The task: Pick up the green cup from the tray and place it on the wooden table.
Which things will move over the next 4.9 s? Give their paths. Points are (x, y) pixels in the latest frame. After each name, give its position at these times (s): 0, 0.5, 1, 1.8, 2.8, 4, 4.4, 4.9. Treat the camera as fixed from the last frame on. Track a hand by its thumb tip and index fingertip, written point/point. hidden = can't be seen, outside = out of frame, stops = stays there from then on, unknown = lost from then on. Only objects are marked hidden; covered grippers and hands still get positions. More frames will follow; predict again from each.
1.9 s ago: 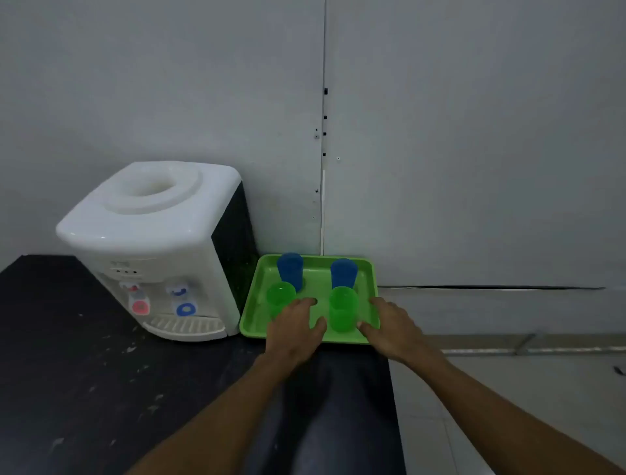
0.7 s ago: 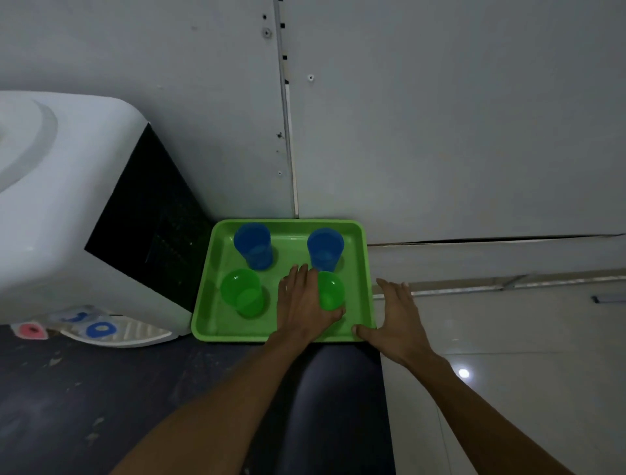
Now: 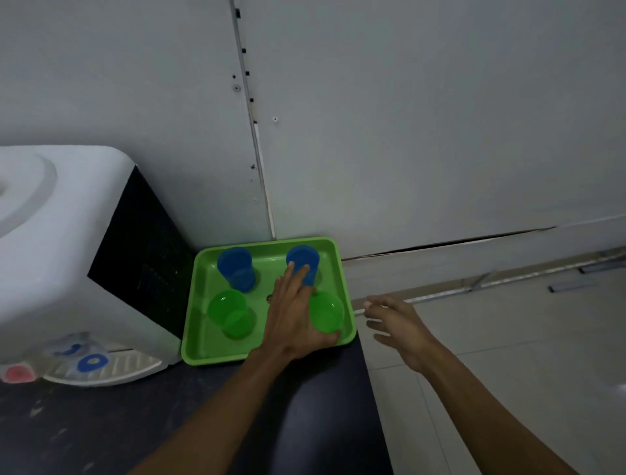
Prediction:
green plastic cup: (326, 311) (429, 353) outside outside hidden hidden hidden hidden
left hand: (339, 334)/(314, 290) (446, 399)/(426, 329) outside outside unknown
right hand: (363, 306)/(364, 301) (446, 334)/(419, 354) outside outside unknown

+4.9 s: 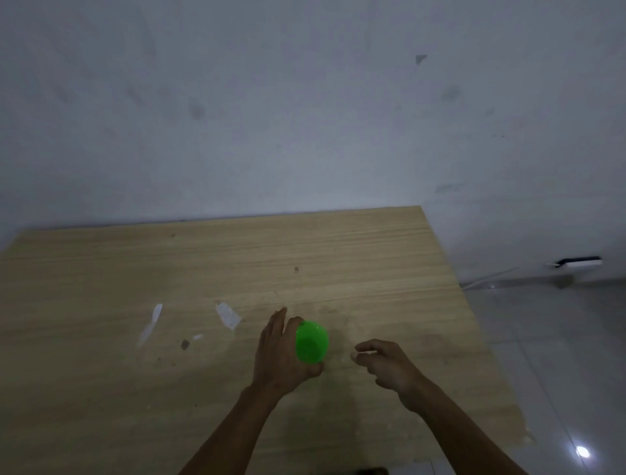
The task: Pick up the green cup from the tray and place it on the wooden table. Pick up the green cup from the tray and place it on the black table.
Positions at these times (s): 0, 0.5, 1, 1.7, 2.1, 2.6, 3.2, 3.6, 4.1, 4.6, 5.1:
left hand: (325, 367)/(301, 318) (372, 351)/(333, 294) outside/(585, 334) outside outside outside unknown
right hand: (350, 354)/(353, 349) (400, 370)/(411, 349) outside outside outside unknown

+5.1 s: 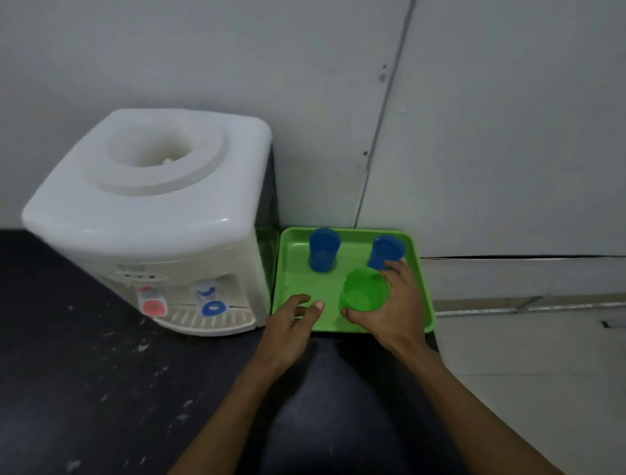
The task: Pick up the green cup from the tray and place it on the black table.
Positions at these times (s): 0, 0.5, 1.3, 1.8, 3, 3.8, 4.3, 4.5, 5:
green plastic cup: (364, 293) (577, 379) outside outside outside outside outside outside outside
left hand: (321, 302)/(316, 298) (555, 361)/(543, 378) outside outside outside outside outside outside outside
right hand: (343, 315)/(377, 273) (569, 420)/(607, 347) outside outside outside outside outside outside outside

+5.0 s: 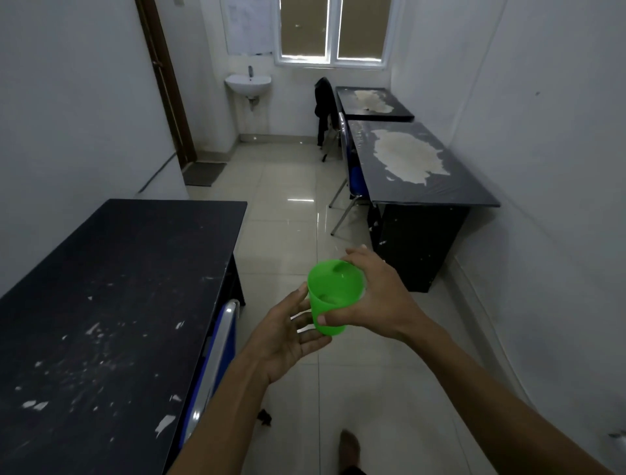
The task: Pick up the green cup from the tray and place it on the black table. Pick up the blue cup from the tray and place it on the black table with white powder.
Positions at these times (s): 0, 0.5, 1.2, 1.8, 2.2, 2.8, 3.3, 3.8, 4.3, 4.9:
green plastic cup: (335, 292) (306, 197) (221, 168) (153, 196) (145, 218) (143, 243) stops
left hand: (316, 293)/(328, 304) (291, 200)/(301, 213) (209, 175)/(219, 182) (146, 208)/(154, 209) (138, 226)/(142, 231) (129, 256)/(129, 265) (125, 269)/(125, 276) (128, 266)/(127, 276) (123, 255)/(111, 269) (130, 271)/(103, 300)
right hand: (319, 322)/(334, 261) (301, 209)/(302, 180) (223, 178)/(213, 161) (166, 201)/(140, 191) (159, 221)/(131, 216) (153, 248)/(130, 239) (149, 250)/(131, 244) (147, 253)/(129, 243) (150, 240)/(116, 225) (145, 261)/(71, 256)

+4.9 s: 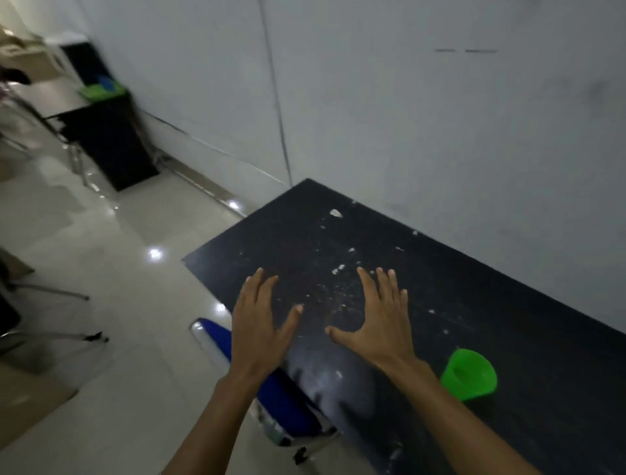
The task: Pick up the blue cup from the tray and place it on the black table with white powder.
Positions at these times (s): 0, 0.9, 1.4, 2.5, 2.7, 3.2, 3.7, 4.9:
left hand: (301, 303)/(276, 276) outside outside (16, 111)/(4, 104) (25, 99)/(13, 92) (42, 86)/(33, 81) (56, 73)/(50, 68) (102, 81)/(101, 78)
right hand: (326, 328)/(362, 264) (14, 281)/(33, 224) (20, 184)/(26, 149) (28, 106)/(33, 87) (36, 95)/(40, 78) (52, 84)/(57, 73) (64, 73)/(71, 63) (100, 76)/(108, 73)

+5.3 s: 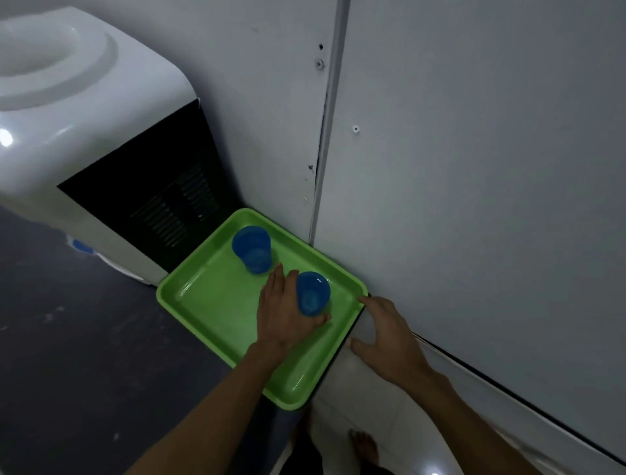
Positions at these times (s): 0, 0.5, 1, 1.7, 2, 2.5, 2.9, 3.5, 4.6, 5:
blue plastic cup: (312, 293) (314, 291) (316, 295) (482, 431) outside hidden hidden hidden hidden hidden
left hand: (330, 318)/(295, 274) (332, 312)/(300, 272) (329, 318)/(308, 283) outside/(486, 408) outside unknown
right hand: (348, 337)/(358, 292) (360, 352)/(373, 311) (371, 359)/(386, 320) outside/(556, 461) outside unknown

